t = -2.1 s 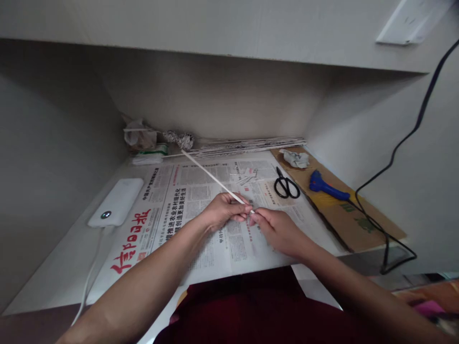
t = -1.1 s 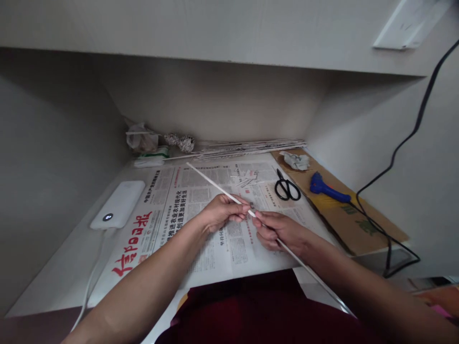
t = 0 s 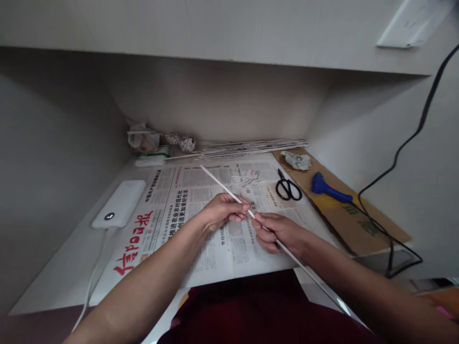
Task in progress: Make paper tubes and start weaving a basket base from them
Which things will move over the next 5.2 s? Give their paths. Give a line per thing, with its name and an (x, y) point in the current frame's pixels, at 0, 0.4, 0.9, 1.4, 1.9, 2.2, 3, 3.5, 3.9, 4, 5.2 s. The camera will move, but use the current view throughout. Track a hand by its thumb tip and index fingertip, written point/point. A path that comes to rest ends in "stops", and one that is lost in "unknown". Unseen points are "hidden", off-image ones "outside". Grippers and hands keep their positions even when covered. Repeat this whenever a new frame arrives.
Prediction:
long thin rolled paper tube: (264, 227) (253, 214) (267, 228) (251, 212) (274, 240) (252, 212) (276, 239) (281, 245) (278, 245) (280, 248) (288, 255)

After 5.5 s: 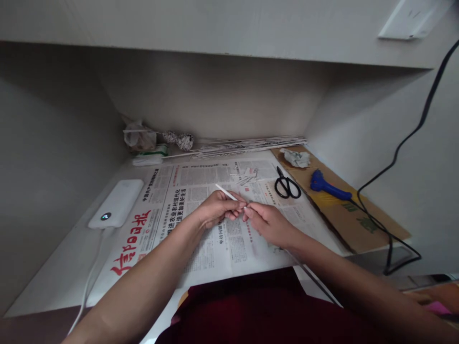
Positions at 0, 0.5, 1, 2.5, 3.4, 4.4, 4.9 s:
long thin rolled paper tube: (290, 254) (245, 209) (287, 248) (287, 252) (291, 252) (288, 256) (285, 252)
left hand: (247, 205)/(247, 204) (246, 205)/(246, 205) (246, 203)/(246, 203) (246, 204)/(245, 203) (244, 202)/(244, 201) (242, 198)/(240, 198) (239, 193)/(236, 194)
right hand: (247, 209)/(248, 220) (247, 213)/(250, 222) (248, 207)/(250, 223) (247, 208)/(250, 221) (249, 207)/(253, 222) (250, 209)/(256, 226) (253, 208)/(258, 226)

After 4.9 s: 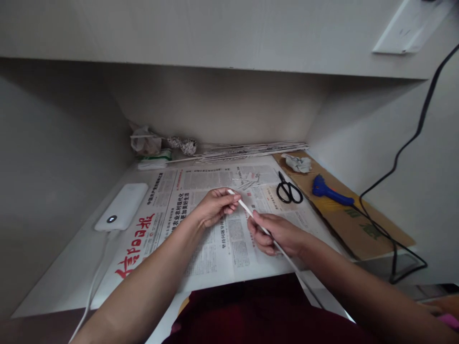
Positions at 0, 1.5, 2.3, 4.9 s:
long thin rolled paper tube: (287, 256) (245, 204) (248, 215) (164, 126)
left hand: (241, 198)/(239, 198) (247, 206)/(250, 218) (249, 218)/(252, 230) (158, 126)/(155, 130)
right hand: (255, 212)/(260, 230) (277, 160)/(273, 164) (308, 154)/(294, 156) (248, 178)/(246, 180)

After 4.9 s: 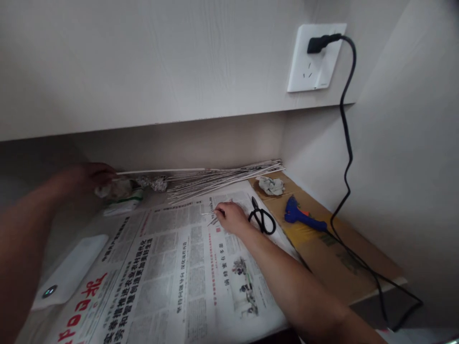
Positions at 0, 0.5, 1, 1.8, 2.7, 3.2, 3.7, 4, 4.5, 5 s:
long thin rolled paper tube: (122, 173) (105, 198) (125, 201) (161, 196) (173, 197) (163, 186) (170, 186) (172, 186) (162, 191) (164, 190)
left hand: (112, 176)/(113, 178) (108, 197)/(108, 199) (174, 188)/(174, 189) (199, 180)/(199, 180) (202, 184)/(205, 182) (185, 177)/(189, 175) unknown

